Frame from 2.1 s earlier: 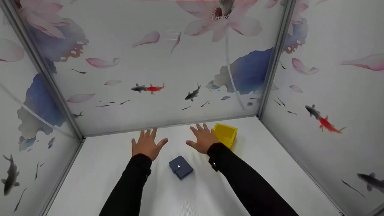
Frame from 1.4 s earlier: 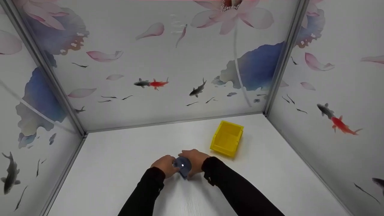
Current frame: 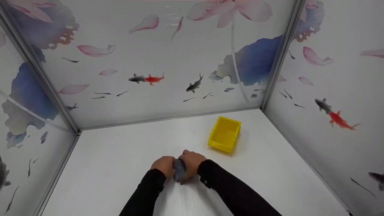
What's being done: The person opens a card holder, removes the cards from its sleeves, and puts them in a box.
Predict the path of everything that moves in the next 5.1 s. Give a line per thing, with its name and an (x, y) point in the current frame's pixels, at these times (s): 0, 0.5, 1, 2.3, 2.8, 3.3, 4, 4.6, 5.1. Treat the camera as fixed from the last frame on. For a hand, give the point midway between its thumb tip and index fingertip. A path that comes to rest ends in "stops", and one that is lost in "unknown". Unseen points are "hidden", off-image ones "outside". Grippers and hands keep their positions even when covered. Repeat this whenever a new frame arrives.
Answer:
blue card holder: (179, 170) (174, 169) (184, 171) (187, 172) (188, 173) (188, 173) (190, 174) stops
teal card: hidden hidden (181, 171) (181, 171) (181, 173) (182, 173) (190, 170) (213, 140) hidden
right hand: (184, 174) (172, 171) (189, 161) (190, 173) (190, 174) (190, 173) (197, 172) (219, 143) (226, 139)

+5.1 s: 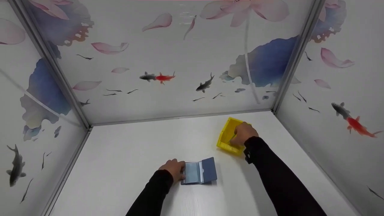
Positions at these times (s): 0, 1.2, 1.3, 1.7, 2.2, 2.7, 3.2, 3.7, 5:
right hand: (236, 140) (220, 144) (212, 152) (191, 169) (193, 167) (199, 167) (198, 173) stops

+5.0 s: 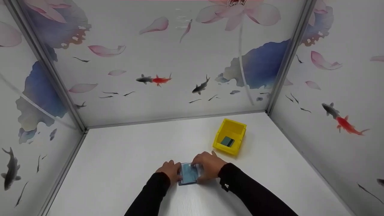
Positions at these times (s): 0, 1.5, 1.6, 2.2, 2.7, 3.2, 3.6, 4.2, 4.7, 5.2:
teal card: (190, 173) (229, 141) stops
right hand: (197, 174) (234, 141) (233, 141) (230, 138) (196, 158) (185, 172) (187, 170) (195, 167) (200, 170) (197, 173)

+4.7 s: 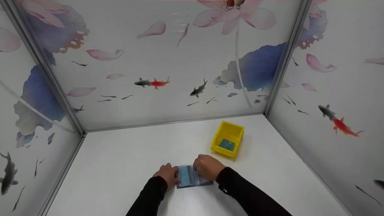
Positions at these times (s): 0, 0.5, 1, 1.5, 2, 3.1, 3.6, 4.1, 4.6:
teal card: (185, 176) (185, 176) (186, 176) (188, 175) (207, 155) (225, 144) stops
right hand: (198, 173) (195, 176) (193, 176) (197, 178) (214, 157) (232, 144) (220, 140) (191, 169) (186, 175)

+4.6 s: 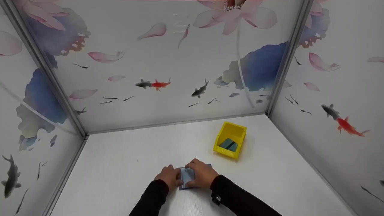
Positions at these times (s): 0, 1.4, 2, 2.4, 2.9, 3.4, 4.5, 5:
teal card: hidden (190, 179) (190, 179) (190, 178) (190, 179) (190, 178) (197, 177) (209, 158)
left hand: (183, 181) (186, 178) stops
right hand: (188, 177) (202, 182) (200, 182) (195, 180) (195, 179) (196, 178) (202, 178) (214, 158)

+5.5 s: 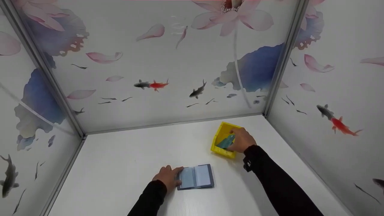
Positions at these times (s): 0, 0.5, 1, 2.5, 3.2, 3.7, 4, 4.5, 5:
teal card: hidden hidden hidden hidden (188, 178) (188, 178) (188, 179) (188, 178) (198, 175)
right hand: (231, 141) (231, 141) (227, 142) (190, 174) (199, 171) (196, 175) (194, 178) (193, 179) (202, 177)

